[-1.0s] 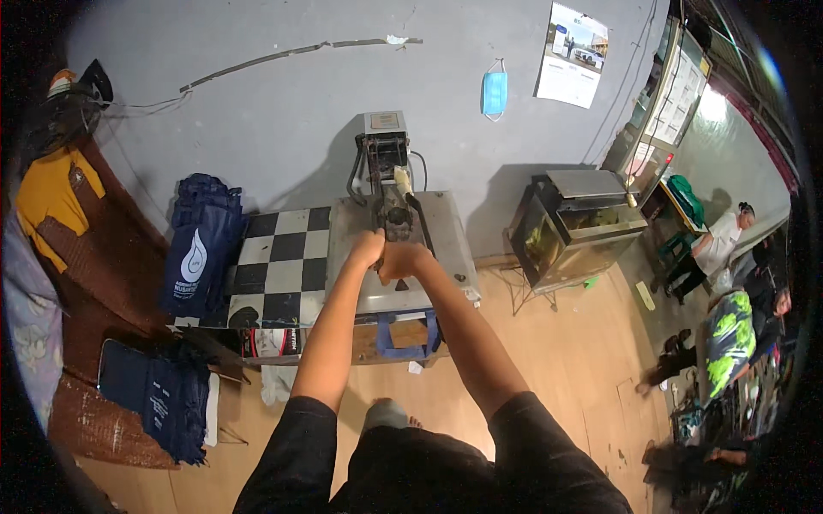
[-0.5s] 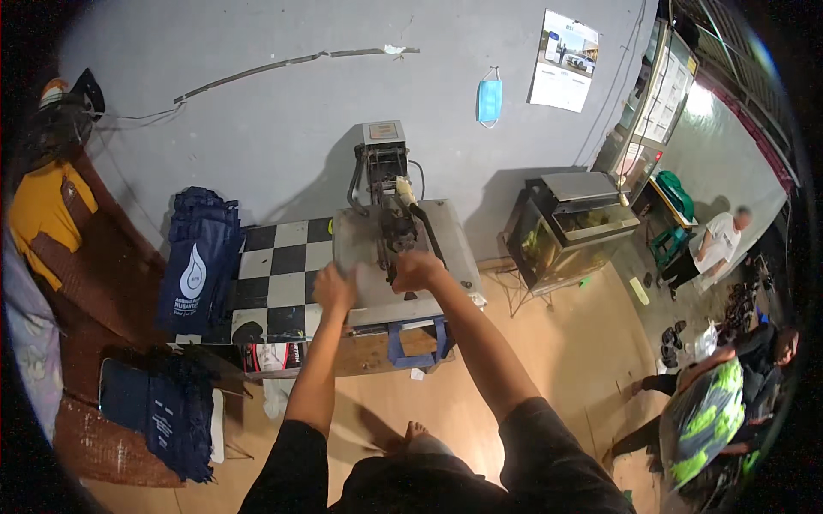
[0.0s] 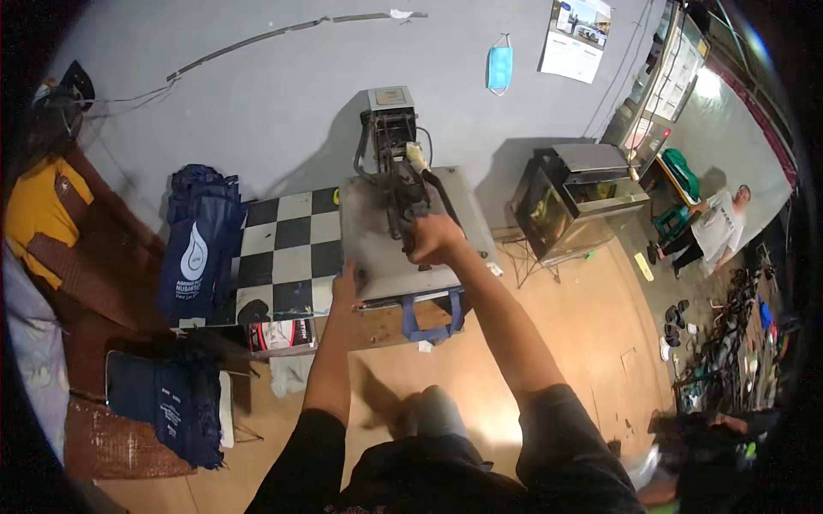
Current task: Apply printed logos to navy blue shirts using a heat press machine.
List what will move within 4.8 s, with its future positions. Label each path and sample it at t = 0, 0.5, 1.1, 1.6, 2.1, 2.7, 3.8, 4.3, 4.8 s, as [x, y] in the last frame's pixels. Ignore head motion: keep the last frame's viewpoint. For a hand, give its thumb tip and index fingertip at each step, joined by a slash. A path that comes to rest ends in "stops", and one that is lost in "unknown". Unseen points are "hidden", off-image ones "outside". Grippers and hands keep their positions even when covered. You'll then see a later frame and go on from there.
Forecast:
left hand: [350, 258]/[353, 281] [377, 286]/[345, 254] [384, 311]/[344, 258] stops

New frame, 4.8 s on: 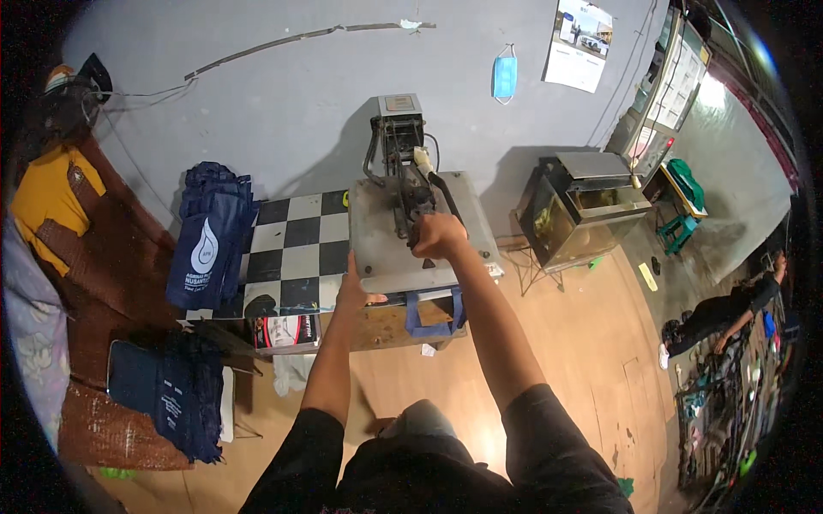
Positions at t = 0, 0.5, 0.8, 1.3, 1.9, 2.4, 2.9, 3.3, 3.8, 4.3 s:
heat press lever with black handle: [420, 222] [426, 221] [424, 221] [419, 218] [421, 224] [424, 224] [427, 223] [417, 230] [424, 205] [437, 75]
left hand: [386, 300]/[353, 251] [389, 299]/[354, 250] [389, 299]/[357, 249] [384, 298]/[351, 248] [388, 298]/[354, 248] [387, 298]/[351, 250] [386, 300]/[352, 250] [380, 313]/[343, 264] [430, 254]/[420, 221] [469, 210]/[436, 185]
right hand: [423, 249]/[429, 244] [427, 247]/[428, 240] [425, 249]/[426, 242] [420, 246]/[422, 239] [424, 250]/[427, 247] [424, 248]/[427, 246] [426, 244]/[432, 243] [419, 252]/[425, 253] [417, 219]/[426, 225] [431, 61]/[433, 60]

